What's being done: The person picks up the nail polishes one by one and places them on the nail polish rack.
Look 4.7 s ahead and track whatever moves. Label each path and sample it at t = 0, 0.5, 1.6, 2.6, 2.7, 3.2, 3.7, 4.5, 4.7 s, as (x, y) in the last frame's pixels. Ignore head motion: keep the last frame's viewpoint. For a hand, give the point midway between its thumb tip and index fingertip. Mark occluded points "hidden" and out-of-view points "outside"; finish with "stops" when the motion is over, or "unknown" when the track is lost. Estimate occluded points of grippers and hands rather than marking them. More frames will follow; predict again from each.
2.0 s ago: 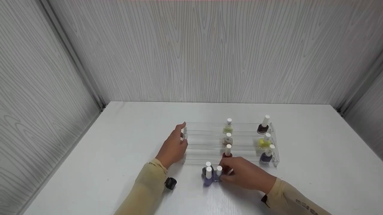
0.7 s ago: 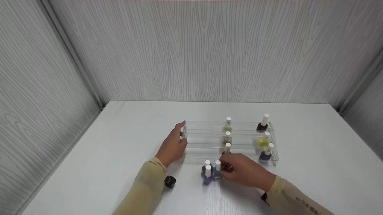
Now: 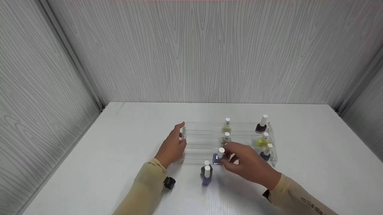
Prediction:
blue nail polish bottle: (218, 157) (219, 154) (217, 149) (194, 138) (193, 137) (190, 140) stops
right hand: (219, 156) (220, 153) (216, 149) (194, 137) (193, 136) (189, 138) (194, 135) (225, 147) (228, 146)

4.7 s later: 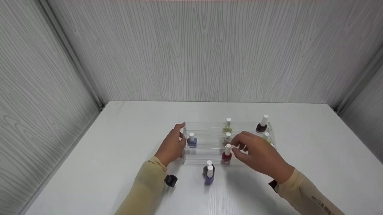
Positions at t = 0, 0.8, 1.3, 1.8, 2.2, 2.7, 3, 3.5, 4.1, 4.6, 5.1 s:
purple nail polish bottle: (209, 176) (209, 176) (209, 176) (209, 176) (209, 176) (209, 176) (209, 176) (220, 176) (224, 173) (223, 172) (221, 171)
right hand: (230, 146) (234, 146) (234, 146) (232, 148) (222, 158) (209, 168) (207, 168) (217, 167) stops

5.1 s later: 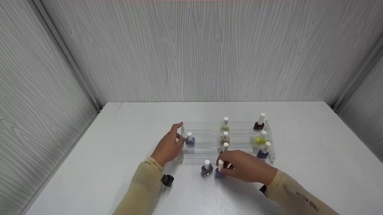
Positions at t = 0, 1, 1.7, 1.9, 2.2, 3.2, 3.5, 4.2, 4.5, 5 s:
purple nail polish bottle: (220, 170) (222, 162) (222, 158) (222, 159) (222, 159) (208, 152) (198, 149) (190, 150) stops
right hand: (218, 167) (220, 159) (221, 155) (221, 156) (220, 156) (206, 150) (195, 147) (188, 147) stops

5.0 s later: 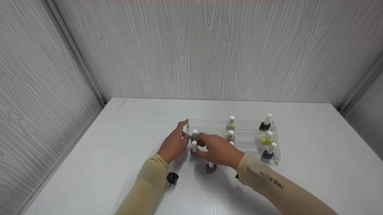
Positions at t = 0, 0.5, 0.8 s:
right hand: (192, 145) (221, 153) (227, 154)

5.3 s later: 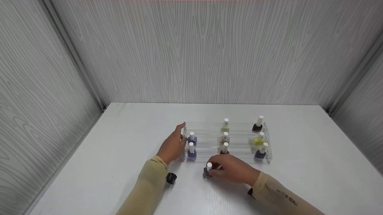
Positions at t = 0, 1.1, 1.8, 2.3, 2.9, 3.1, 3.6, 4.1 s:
dark gray nail polish bottle: (208, 171) (218, 157) (226, 145) (228, 145) (227, 138) (225, 132) (208, 122) (197, 122)
right hand: (206, 168) (217, 153) (225, 142) (228, 142) (227, 135) (224, 129) (207, 119) (195, 119)

